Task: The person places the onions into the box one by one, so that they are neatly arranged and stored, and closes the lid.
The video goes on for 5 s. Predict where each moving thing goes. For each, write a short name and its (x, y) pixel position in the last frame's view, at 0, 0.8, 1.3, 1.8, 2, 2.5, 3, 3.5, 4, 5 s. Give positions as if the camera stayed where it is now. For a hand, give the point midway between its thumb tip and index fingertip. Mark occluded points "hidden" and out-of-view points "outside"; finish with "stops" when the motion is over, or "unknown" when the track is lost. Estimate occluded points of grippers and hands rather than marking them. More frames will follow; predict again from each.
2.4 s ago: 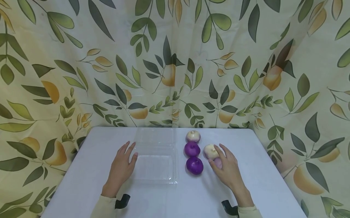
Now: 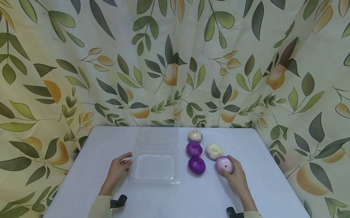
pale purple peeled onion: (224, 165) (224, 165) (223, 164) (224, 165) (224, 164) (224, 161) (223, 157) (220, 157) (213, 156) (198, 161)
right hand: (231, 162) (230, 163) (230, 162) (230, 162) (230, 162) (230, 158) (229, 155) (225, 155) (218, 154) (203, 157)

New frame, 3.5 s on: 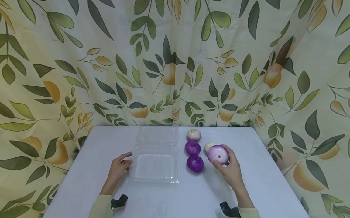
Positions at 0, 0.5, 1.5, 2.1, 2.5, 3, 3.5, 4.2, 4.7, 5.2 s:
pale purple peeled onion: (218, 155) (211, 154) (196, 159) (188, 160) (182, 161) (174, 163) (165, 162) (154, 163) (151, 162) (146, 165)
right hand: (223, 153) (216, 152) (201, 155) (193, 158) (187, 160) (179, 161) (169, 161) (158, 159) (155, 160) (150, 163)

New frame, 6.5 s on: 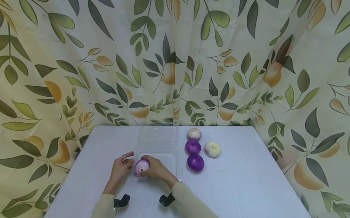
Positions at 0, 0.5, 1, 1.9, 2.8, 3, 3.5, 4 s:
right hand: (147, 166) (150, 156) (153, 150) (172, 148) (189, 147) (193, 147) (203, 145) (214, 144)

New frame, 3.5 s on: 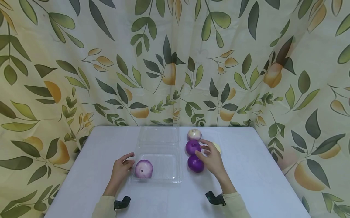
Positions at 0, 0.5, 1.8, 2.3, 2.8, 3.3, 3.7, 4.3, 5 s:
creamy white peeled onion: (215, 149) (215, 149) (215, 149) (213, 150) (213, 150) (213, 151) (214, 149) (213, 146) (206, 146)
right hand: (204, 146) (215, 145) (222, 146) (220, 145) (218, 146) (219, 147) (220, 145) (219, 142) (212, 142)

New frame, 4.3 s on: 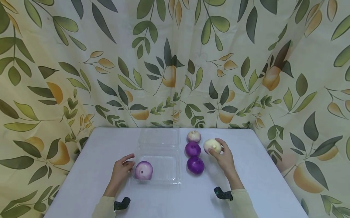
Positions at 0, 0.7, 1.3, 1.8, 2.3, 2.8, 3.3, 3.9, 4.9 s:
creamy white peeled onion: (212, 147) (206, 147) (200, 149) (195, 152) (189, 157) (180, 160) (171, 163) (164, 165) (165, 167)
right hand: (218, 143) (212, 144) (206, 146) (201, 150) (194, 155) (185, 158) (176, 161) (168, 162) (168, 166)

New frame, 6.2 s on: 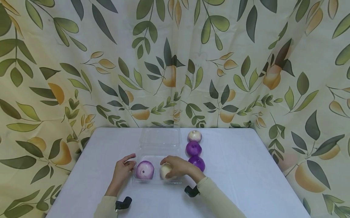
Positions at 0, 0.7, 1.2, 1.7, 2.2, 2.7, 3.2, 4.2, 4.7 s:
right hand: (170, 171) (172, 165) (177, 160) (185, 160) (194, 156) (202, 154) (206, 154) (204, 158) (202, 160)

